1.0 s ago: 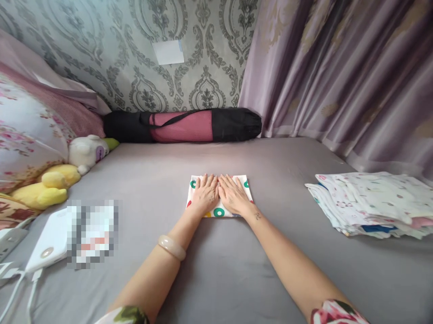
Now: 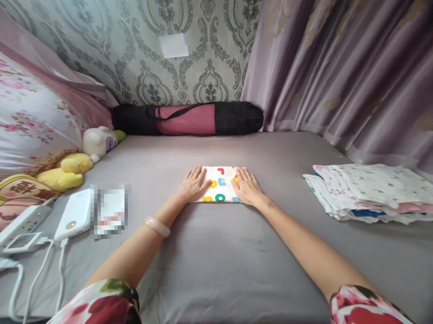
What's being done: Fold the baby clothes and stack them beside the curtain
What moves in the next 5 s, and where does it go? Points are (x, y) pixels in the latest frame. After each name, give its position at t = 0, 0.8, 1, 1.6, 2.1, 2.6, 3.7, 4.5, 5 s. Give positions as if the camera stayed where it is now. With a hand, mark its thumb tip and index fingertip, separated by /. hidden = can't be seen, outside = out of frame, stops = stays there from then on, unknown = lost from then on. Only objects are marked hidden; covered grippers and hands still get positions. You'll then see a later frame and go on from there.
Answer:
left hand: (210, 181)/(205, 169) (219, 182)/(214, 174) (218, 183)/(212, 174) (216, 183)/(211, 174) (217, 181)/(211, 172) (212, 179)/(205, 170) (209, 179)/(208, 172) (179, 166)/(186, 166) (173, 165)/(182, 165)
right hand: (233, 181)/(237, 170) (222, 183)/(223, 172) (222, 185)/(225, 174) (219, 186)/(217, 175) (225, 180)/(225, 170) (234, 177)/(238, 168) (214, 177)/(216, 167) (203, 177)/(208, 167) (194, 177)/(197, 167)

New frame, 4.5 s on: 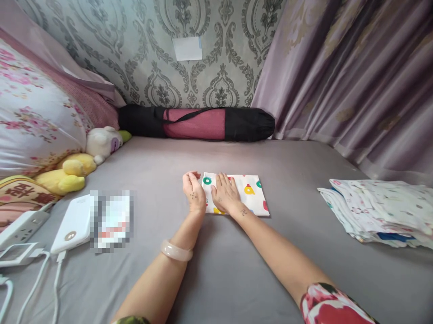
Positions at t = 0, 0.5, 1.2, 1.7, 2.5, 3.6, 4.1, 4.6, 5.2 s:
left hand: (190, 174)/(197, 175) (184, 174)/(193, 174) (182, 173)/(190, 174) (219, 187)/(222, 177) (223, 188)/(220, 178) (222, 189)/(216, 178) (229, 196)/(226, 186) (216, 177)/(219, 175) (217, 174)/(218, 171)
right hand: (213, 187)/(217, 175) (203, 186)/(206, 175) (199, 194)/(201, 181) (225, 188)/(223, 177) (230, 187)/(232, 176) (245, 189)/(249, 178) (233, 193)/(236, 181) (245, 178)/(242, 178) (249, 177)/(247, 176)

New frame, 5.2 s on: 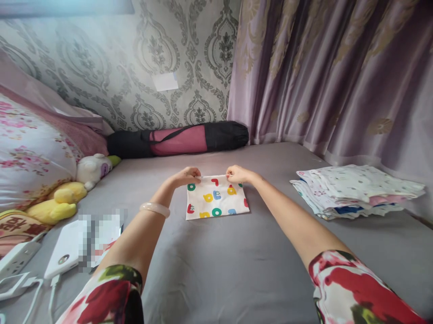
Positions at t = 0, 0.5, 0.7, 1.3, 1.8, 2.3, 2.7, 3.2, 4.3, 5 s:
white baby garment with colorful letters: (216, 197) (215, 166) (218, 182) (216, 193) stops
left hand: (200, 181)/(201, 178) (195, 165)/(201, 163) (195, 187)/(205, 186) (204, 197)/(207, 199) (212, 187)/(211, 181) (212, 187)/(207, 180) (209, 187)/(204, 181) (205, 189)/(198, 183) (204, 186)/(200, 182) (190, 180)/(193, 178)
right hand: (229, 179)/(227, 179) (236, 166)/(228, 164) (239, 185)/(230, 185) (235, 195)/(227, 198) (216, 188)/(212, 181) (218, 186)/(218, 178) (223, 186)/(225, 177) (228, 184)/(232, 177) (219, 185)/(223, 177) (215, 188)/(219, 180)

